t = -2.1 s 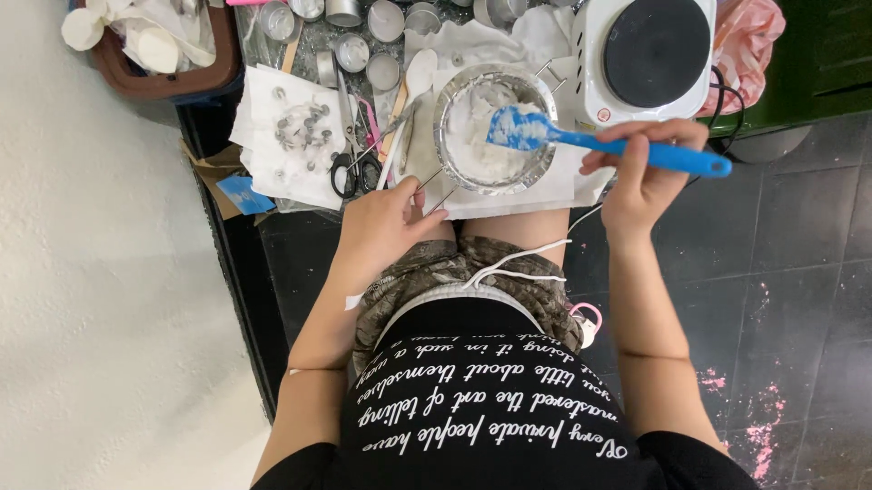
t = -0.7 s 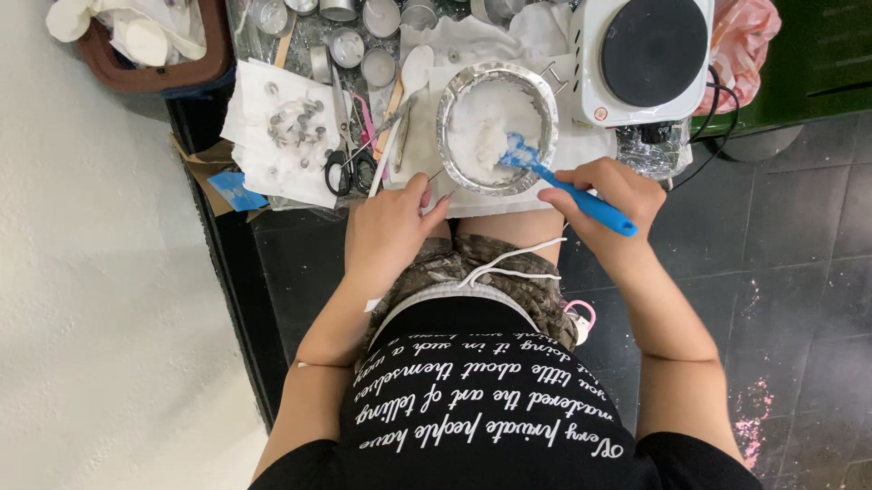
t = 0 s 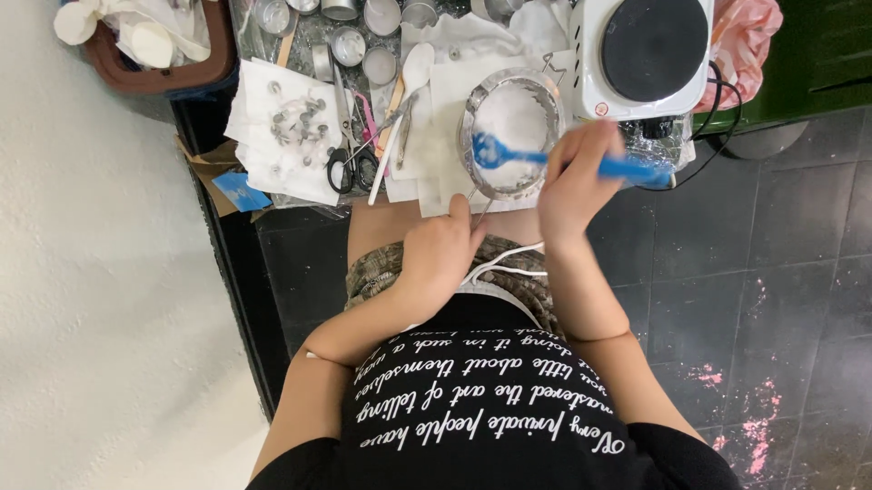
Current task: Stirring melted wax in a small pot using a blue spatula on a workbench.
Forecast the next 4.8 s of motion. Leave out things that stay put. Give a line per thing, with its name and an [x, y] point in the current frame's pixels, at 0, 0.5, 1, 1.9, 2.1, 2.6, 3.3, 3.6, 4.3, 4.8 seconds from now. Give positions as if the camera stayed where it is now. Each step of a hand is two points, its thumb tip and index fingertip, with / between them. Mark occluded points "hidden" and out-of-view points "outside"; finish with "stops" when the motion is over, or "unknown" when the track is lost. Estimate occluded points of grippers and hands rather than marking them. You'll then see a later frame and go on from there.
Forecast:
blue spatula: [572, 163] [513, 203] [601, 151] [627, 134] [615, 150] [540, 103] [584, 151] [523, 152] [524, 160] [559, 155]
small steel melting pot: [511, 133] [507, 129] [512, 138] [499, 127] [489, 129] [482, 128] stops
left hand: [484, 223]/[456, 219] [473, 216]/[448, 214] [477, 219]/[451, 217] [451, 207]/[429, 201] [430, 194]/[406, 180] [414, 175]/[402, 137] [416, 184]/[401, 150] [416, 187]/[401, 153] stops
right hand: [606, 121]/[579, 157] [489, 240]/[504, 222] [666, 133]/[621, 157] [704, 106]/[660, 136] [662, 138]/[638, 141] [551, 94]/[546, 86] [582, 141]/[603, 138] [530, 147]/[547, 157] [534, 173]/[557, 161] [563, 163]/[594, 151]

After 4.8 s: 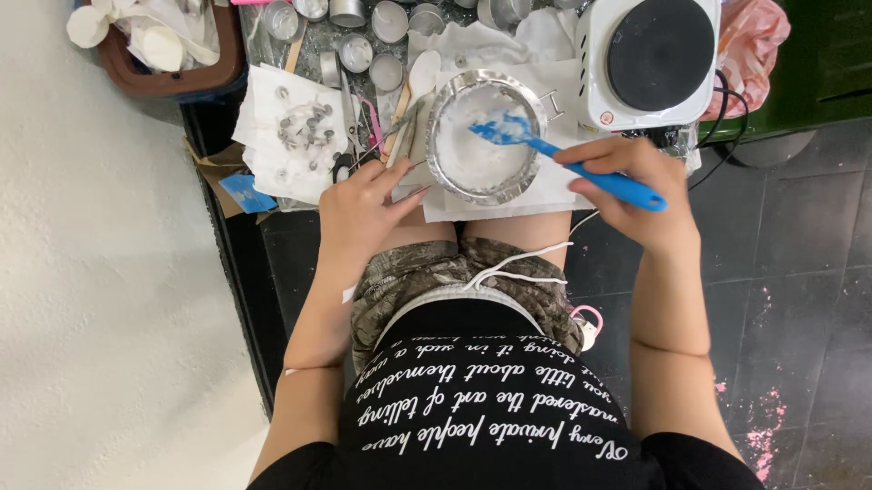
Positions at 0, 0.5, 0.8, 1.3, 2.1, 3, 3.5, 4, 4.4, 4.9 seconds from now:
blue spatula: [567, 163] [521, 212] [561, 178] [569, 190] [597, 145] [549, 136] [504, 161] [476, 196] [483, 205] [531, 172]
left hand: [420, 194]/[406, 164] [419, 193]/[405, 163] [421, 194]/[405, 164] [423, 194]/[404, 164] [424, 198]/[414, 173] [420, 211]/[420, 174] stops
right hand: [571, 172]/[601, 160] [515, 239]/[539, 229] [562, 209]/[594, 194] [565, 218]/[586, 202] [607, 149]/[620, 140] [556, 137]/[556, 136] [508, 182]/[502, 176] [497, 241]/[472, 232] [519, 251]/[492, 249] [554, 213]/[556, 205]

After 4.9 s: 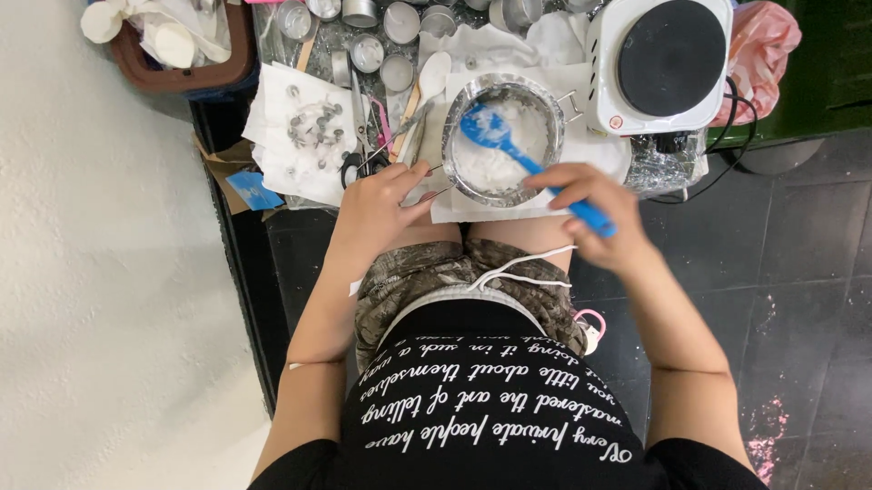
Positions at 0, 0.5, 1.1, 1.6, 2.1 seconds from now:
blue spatula: [537, 171] [571, 161] [585, 166] [574, 207] [549, 216]
small steel melting pot: [503, 139] [503, 142] [513, 140] [522, 151] [522, 148]
left hand: [429, 201]/[427, 169] [427, 201]/[429, 170] [445, 207]/[439, 169] [452, 217]/[450, 177] [459, 218]/[454, 179]
right hand: [559, 213]/[561, 205] [575, 209]/[590, 186] [576, 189]/[589, 185] [568, 208]/[574, 207] [534, 220]/[535, 222]

